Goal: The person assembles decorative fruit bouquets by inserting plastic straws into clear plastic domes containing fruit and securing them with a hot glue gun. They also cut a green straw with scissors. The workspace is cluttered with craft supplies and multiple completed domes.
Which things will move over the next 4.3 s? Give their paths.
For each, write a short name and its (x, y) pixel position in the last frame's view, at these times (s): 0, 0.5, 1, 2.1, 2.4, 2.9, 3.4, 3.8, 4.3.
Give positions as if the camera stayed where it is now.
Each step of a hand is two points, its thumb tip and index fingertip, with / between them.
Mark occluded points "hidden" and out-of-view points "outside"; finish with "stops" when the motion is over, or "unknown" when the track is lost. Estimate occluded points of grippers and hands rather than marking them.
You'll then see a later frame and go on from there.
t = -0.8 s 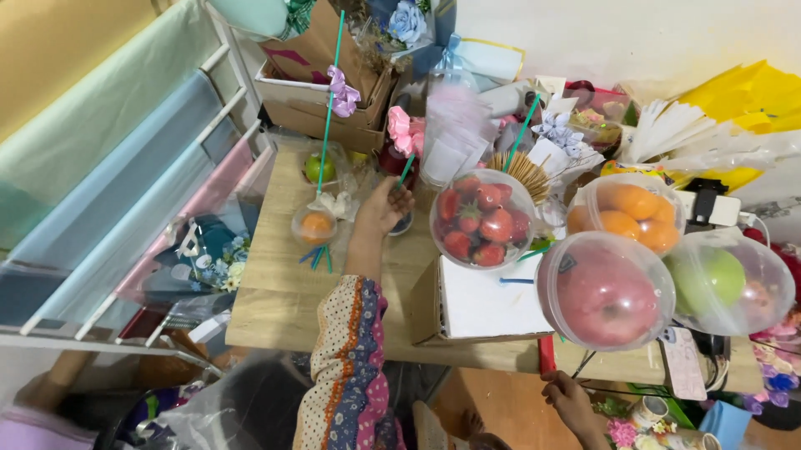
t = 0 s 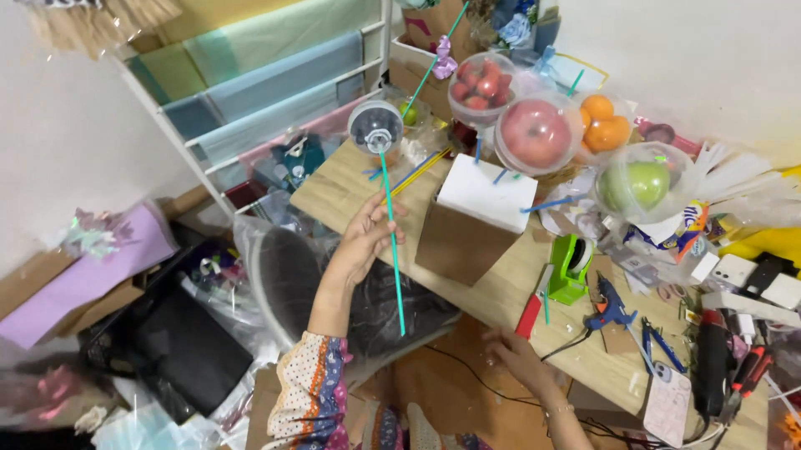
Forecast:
green straw with small clear fruit dome: (386, 188) (387, 319) (428, 353) (624, 333) (672, 307) (693, 295) stops
blue-handled cutters: (657, 344) (657, 344) (657, 344) (657, 344) (657, 344) (701, 328) (747, 312) (746, 293) (782, 288)
left hand: (394, 223)/(390, 190) (403, 378)/(394, 335) (430, 368)/(437, 346) (618, 340)/(628, 338) (670, 313)/(674, 317) (702, 306)/(691, 302) (699, 297)/(681, 303) stops
right hand: (494, 346)/(483, 339) (377, 292)/(366, 295) (406, 328)/(398, 335) (655, 361)/(658, 355) (645, 345)/(650, 335) (702, 327)/(700, 312) (725, 311)/(712, 290) (725, 300)/(722, 272) (755, 298)/(747, 266)

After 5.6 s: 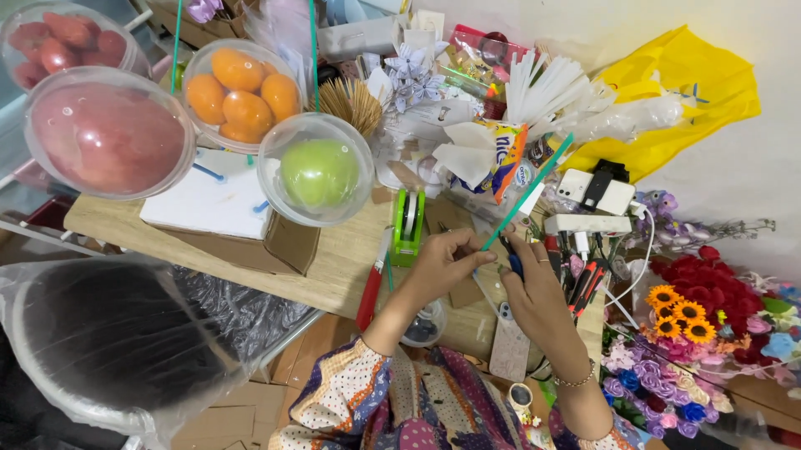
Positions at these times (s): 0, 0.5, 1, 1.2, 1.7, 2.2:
green straw with small clear fruit dome: (487, 246) (483, 240) (472, 211) (473, 211) (423, 311) (385, 327)
blue-handled cutters: (514, 260) (509, 254) (491, 220) (491, 220) (500, 226) (509, 257)
left hand: (497, 259)/(485, 259) (489, 253)/(477, 255) (480, 222)/(468, 228) (481, 222)/(469, 225) (483, 225)/(470, 228) (422, 264)/(415, 267)
right hand: (503, 275)/(501, 238) (497, 266)/(496, 237) (469, 222)/(483, 225) (474, 220)/(484, 226) (481, 235)/(487, 225) (502, 264)/(512, 260)

